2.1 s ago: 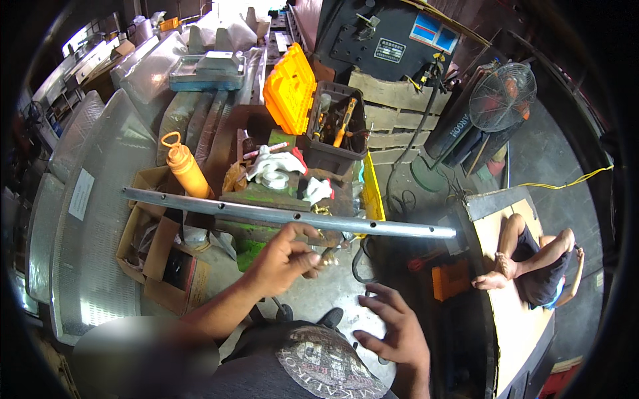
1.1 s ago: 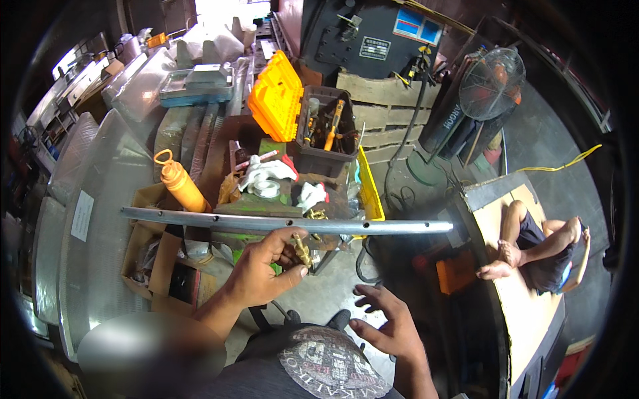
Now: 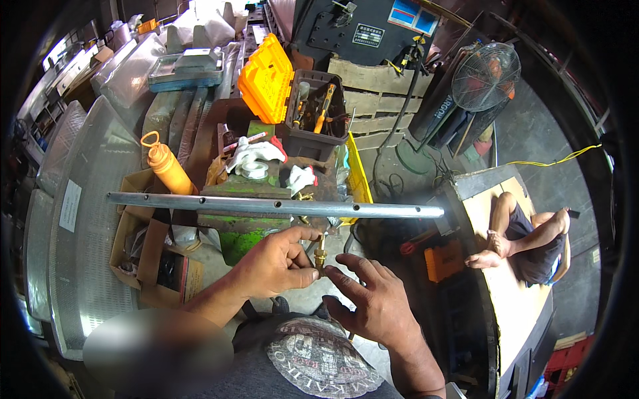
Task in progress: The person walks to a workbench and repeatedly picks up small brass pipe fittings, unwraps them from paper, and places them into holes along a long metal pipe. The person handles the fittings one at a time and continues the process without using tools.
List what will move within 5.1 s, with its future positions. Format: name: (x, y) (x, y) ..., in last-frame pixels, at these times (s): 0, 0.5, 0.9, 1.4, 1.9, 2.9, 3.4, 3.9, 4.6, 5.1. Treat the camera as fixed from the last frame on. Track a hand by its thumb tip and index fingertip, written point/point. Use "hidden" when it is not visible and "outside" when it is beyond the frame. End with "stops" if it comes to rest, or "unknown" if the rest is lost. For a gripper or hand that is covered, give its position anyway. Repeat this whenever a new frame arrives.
small brass valve fitting: (321, 255) (324, 262) (313, 240) (311, 234) hidden hidden hidden hidden hidden hidden
small brass valve fitting: hidden hidden hidden hidden hidden hidden (307, 228) (363, 257) (428, 246) (425, 245)
left hand: (314, 277)/(318, 238) (321, 275)/(321, 250) (308, 244)/(313, 233) (307, 229)/(308, 229) (303, 222)/(301, 221) (295, 215)/(287, 212) (296, 212)/(289, 209) (364, 262)/(360, 257) (432, 257)/(431, 241) (427, 246)/(424, 238)
right hand: (333, 299)/(331, 271) (348, 319)/(345, 294) (384, 295)/(385, 281) (411, 280)/(409, 266) (407, 275)/(406, 262) (409, 282)/(406, 269) (406, 278)/(403, 266) (408, 275)/(402, 258) (432, 263)/(440, 228) (424, 262)/(439, 235)

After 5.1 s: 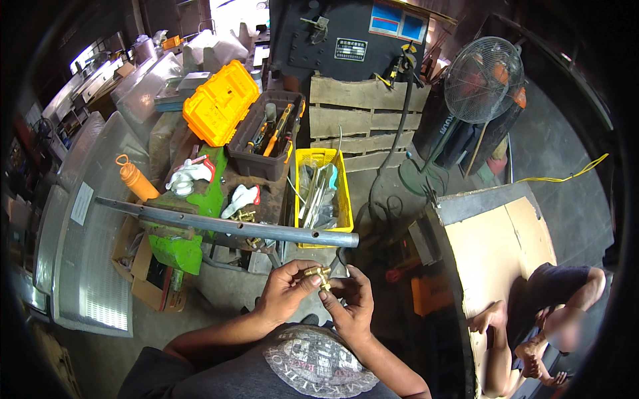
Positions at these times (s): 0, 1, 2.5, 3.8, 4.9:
left hand: (317, 279)/(320, 268) (321, 289)/(328, 276) (315, 263)/(318, 272) (316, 261)/(312, 275) (321, 285)/(326, 274)
right hand: (321, 297)/(346, 267) (382, 287)/(333, 274) (368, 298)/(331, 276) (317, 326)/(324, 287) (395, 287)/(338, 283)

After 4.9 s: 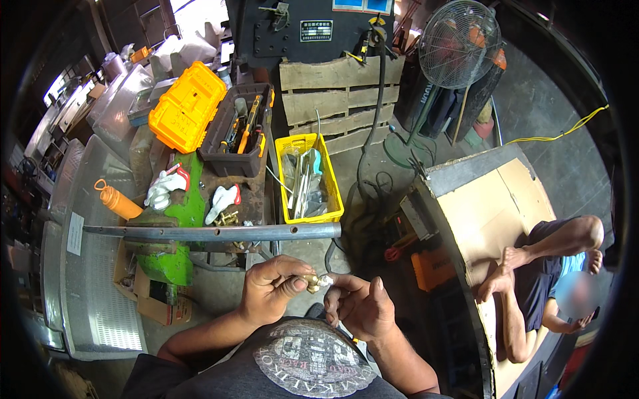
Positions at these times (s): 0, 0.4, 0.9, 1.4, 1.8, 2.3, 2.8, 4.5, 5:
small brass valve fitting: (313, 282) (318, 283) (308, 296) (311, 284) hidden hidden hidden hidden hidden
left hand: (304, 285)/(308, 273) (308, 289)/(309, 280) (307, 278)/(309, 273) (302, 279)/(307, 284) (211, 244)/(213, 239) (215, 217)/(211, 218) (210, 219)/(208, 216) (232, 222)/(228, 214) (221, 234)/(215, 228)
right hand: (385, 278)/(324, 279) (388, 279)/(324, 279) (370, 300)/(325, 278) (356, 314)/(320, 290) (339, 284)/(327, 265) (362, 314)/(358, 297) (370, 303)/(370, 285) (367, 312)/(364, 298) (356, 311)/(356, 298)

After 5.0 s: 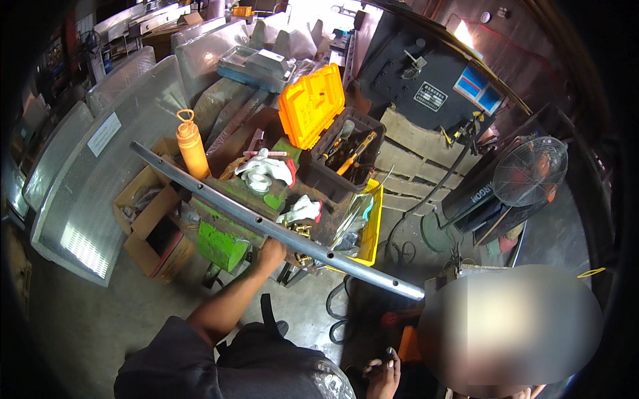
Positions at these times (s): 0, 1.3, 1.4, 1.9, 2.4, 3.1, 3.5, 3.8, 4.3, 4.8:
small brass valve fitting: hidden (400, 356) (403, 362) (399, 368) (397, 368) (401, 358) (414, 352) (411, 356) (392, 365) (390, 365)
left hand: (287, 240)/(283, 230) (390, 358)/(417, 347) (388, 360)/(417, 356) (387, 366)/(407, 365) (385, 366)/(406, 365) (387, 365)/(417, 350) (400, 354)/(410, 339) (404, 359)/(413, 348) (404, 359)/(405, 351) (406, 354)/(407, 348)
right hand: (391, 360)/(390, 349) (383, 385)/(406, 351) (382, 392)/(405, 353) outside/(400, 359) outside/(403, 359) outside/(406, 364) outside/(408, 359) outside/(407, 359) outside/(403, 361) outside/(401, 364)

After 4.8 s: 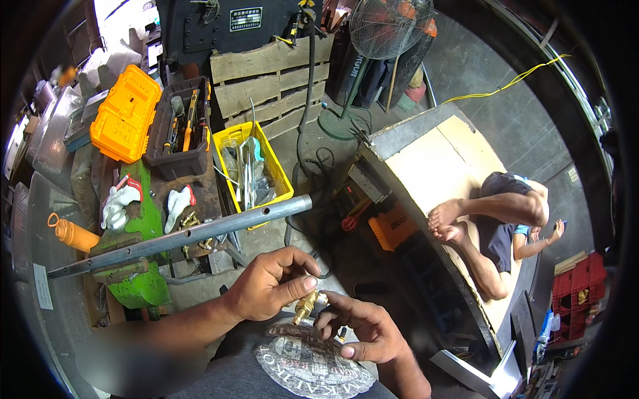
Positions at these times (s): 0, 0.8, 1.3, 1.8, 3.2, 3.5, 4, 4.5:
small brass valve fitting: (307, 304) (319, 281) (319, 281) (229, 255) hidden hidden hidden hidden
left hand: (313, 283)/(316, 274) (311, 269)/(316, 265) (309, 271)/(314, 267) (221, 254)/(223, 252) (193, 244)/(188, 244) (187, 248)/(181, 246) (187, 245)/(180, 240) (232, 277)/(244, 267)
right hand: (337, 355)/(324, 294) (323, 352)/(321, 293) (314, 337)/(321, 291) (324, 322)/(327, 285) (325, 309)/(335, 274) (324, 308)/(336, 274) (324, 309)/(333, 275) (298, 317)/(298, 286)

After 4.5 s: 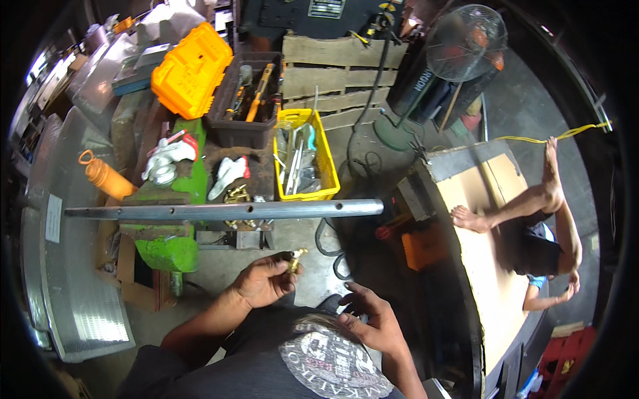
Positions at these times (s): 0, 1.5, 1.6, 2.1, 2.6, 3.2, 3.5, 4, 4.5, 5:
small brass valve fitting: (296, 260) (356, 288) (359, 288) (375, 298) (371, 312) (368, 319) (366, 318) (365, 316) (370, 320) (373, 311)
left hand: (280, 262)/(295, 255) (352, 286)/(350, 269) (356, 287)/(351, 272) (375, 297)/(368, 283) (374, 302)/(376, 291) (371, 308)/(380, 299) (370, 308)/(378, 299) (365, 303)/(377, 294) (372, 309)/(379, 299) (372, 297)/(375, 289)
right hand: (340, 317)/(346, 286) (388, 336)/(379, 283) (404, 339)/(385, 282) (380, 362)/(391, 286) (374, 350)/(401, 295) (370, 363)/(389, 311) (370, 366)/(389, 312) (359, 361)/(377, 322) (364, 364)/(384, 316) (382, 333)/(396, 303)

